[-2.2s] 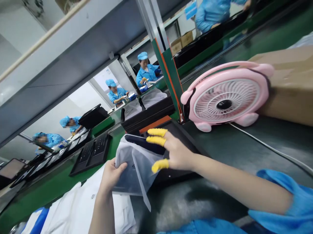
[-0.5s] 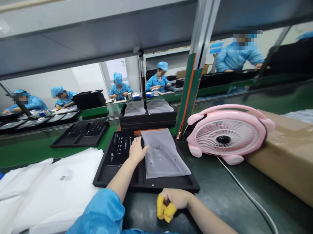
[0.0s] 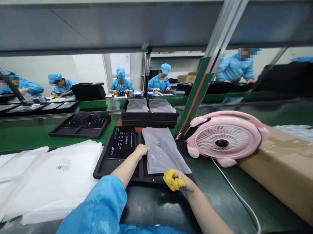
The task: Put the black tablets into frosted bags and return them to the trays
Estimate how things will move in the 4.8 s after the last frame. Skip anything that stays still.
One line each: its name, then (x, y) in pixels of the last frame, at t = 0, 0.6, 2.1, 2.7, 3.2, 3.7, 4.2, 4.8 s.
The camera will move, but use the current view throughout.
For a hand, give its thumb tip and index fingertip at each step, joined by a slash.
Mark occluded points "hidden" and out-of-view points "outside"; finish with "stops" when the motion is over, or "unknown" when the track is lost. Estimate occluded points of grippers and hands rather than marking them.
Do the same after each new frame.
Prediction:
frosted plastic bag: (163, 151) (182, 155) stops
black tablet: (122, 142) (122, 142) (142, 130) (152, 143) (145, 150) (138, 156) (140, 152) (136, 146)
frosted plastic bag: (59, 175) (59, 175) (65, 169) (75, 164) (77, 164) (106, 151) (122, 142) (131, 144)
left hand: (150, 148)/(150, 152) (117, 158)/(116, 155) (90, 146)/(90, 147) (119, 150)/(115, 156) (119, 155)/(118, 156) (110, 135)/(110, 140) (143, 142)/(140, 148) (123, 136)/(119, 133)
right hand: (176, 185)/(171, 184) (162, 182)/(158, 179) (156, 126)/(159, 130) (166, 145)/(167, 149) (156, 150)/(155, 156) (146, 162)/(146, 167) (143, 150)/(142, 153) (145, 131)/(142, 127)

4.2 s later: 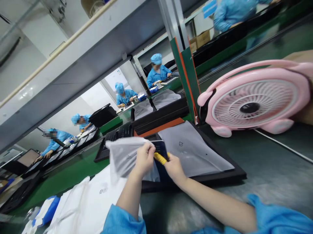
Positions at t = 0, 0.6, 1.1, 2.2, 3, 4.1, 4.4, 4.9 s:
frosted plastic bag: (193, 151) (193, 151) (193, 151) (188, 147) (162, 96) stops
black tablet: (154, 158) (143, 156) (143, 154) hidden hidden hidden hidden hidden
frosted plastic bag: (128, 158) (138, 156) (144, 151) (143, 157) (140, 109) stops
black two-slot tray: (176, 159) (176, 159) (176, 159) (164, 155) (151, 104) stops
black two-slot tray: (112, 140) (112, 140) (112, 140) (112, 140) (112, 140) (118, 156) (127, 168) (166, 164)
black tablet: (125, 132) (125, 132) (125, 132) (125, 132) (125, 132) (124, 149) (138, 153) (176, 142)
black tablet: (112, 136) (112, 136) (112, 136) (112, 136) (112, 136) (111, 149) (118, 152) (142, 150)
left hand: (153, 148)/(152, 154) (131, 150)/(129, 147) (131, 153)/(130, 151) (124, 165)/(124, 167) unknown
right hand: (157, 156)/(159, 158) (144, 139)/(143, 135) (138, 121)/(140, 115) (214, 149)/(215, 145) (180, 88)/(183, 88) (136, 158)/(134, 164) (146, 163)/(143, 161) (196, 137)/(198, 129)

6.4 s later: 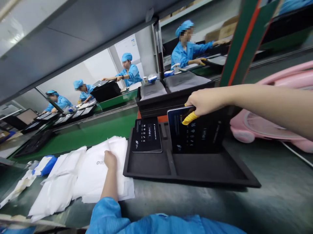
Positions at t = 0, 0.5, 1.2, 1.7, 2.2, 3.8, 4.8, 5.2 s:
black tablet: (198, 130) (203, 115) (190, 137) (194, 140) (163, 156) (179, 136) hidden hidden
frosted plastic bag: (102, 168) (131, 156) (134, 158) (132, 158) (133, 154) (180, 135) (199, 149) (199, 152)
left hand: (109, 153)/(110, 152) (150, 154)/(151, 157) (158, 163)/(156, 162) (151, 156)/(149, 158) (129, 136)/(129, 142) (166, 128)/(162, 127) (178, 144)/(176, 135) (122, 153)/(120, 152)
right hand: (186, 117)/(191, 112) (234, 112)/(238, 111) (217, 140)/(216, 140) (223, 147)/(221, 145) (184, 163)/(186, 165) unknown

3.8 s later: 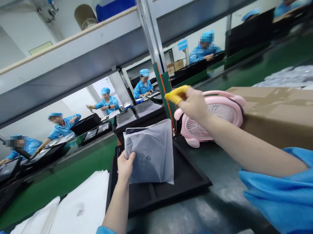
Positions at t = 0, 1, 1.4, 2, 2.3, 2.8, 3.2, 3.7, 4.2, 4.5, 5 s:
frosted plastic bag: (149, 155) (170, 164) (171, 167) stops
black tablet: (125, 159) (125, 159) (125, 165) (129, 163) (119, 162) (121, 163) (135, 147) (126, 169) (142, 163) (133, 180) (127, 178)
frosted plastic bag: (83, 205) (83, 205) (83, 205) (68, 214) (70, 216) (84, 204) (99, 191) (105, 181) (95, 167) (94, 183) (105, 177)
left hand: (134, 152)/(134, 151) (151, 164)/(149, 156) (103, 191)/(102, 189) (97, 192)/(100, 194) (91, 194)/(93, 197) (74, 196)/(78, 197) (118, 177)/(119, 182) (97, 166)/(97, 171) (122, 173)/(123, 178) (111, 154)/(113, 158) (115, 147)/(116, 152)

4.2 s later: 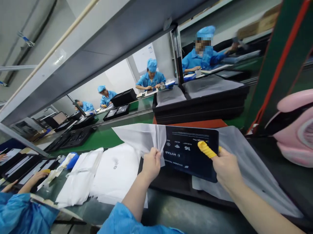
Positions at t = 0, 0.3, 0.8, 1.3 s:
black tablet: (188, 151) (173, 164) (166, 159) (168, 158)
frosted plastic bag: (143, 142) (142, 157) (152, 155) (165, 157)
left hand: (161, 153)/(162, 158) (153, 131)/(154, 136) (159, 126)/(160, 131) (176, 144)/(173, 139)
right hand: (198, 149)/(198, 149) (183, 158)/(183, 157) (173, 157)/(173, 157) (179, 153)/(181, 157)

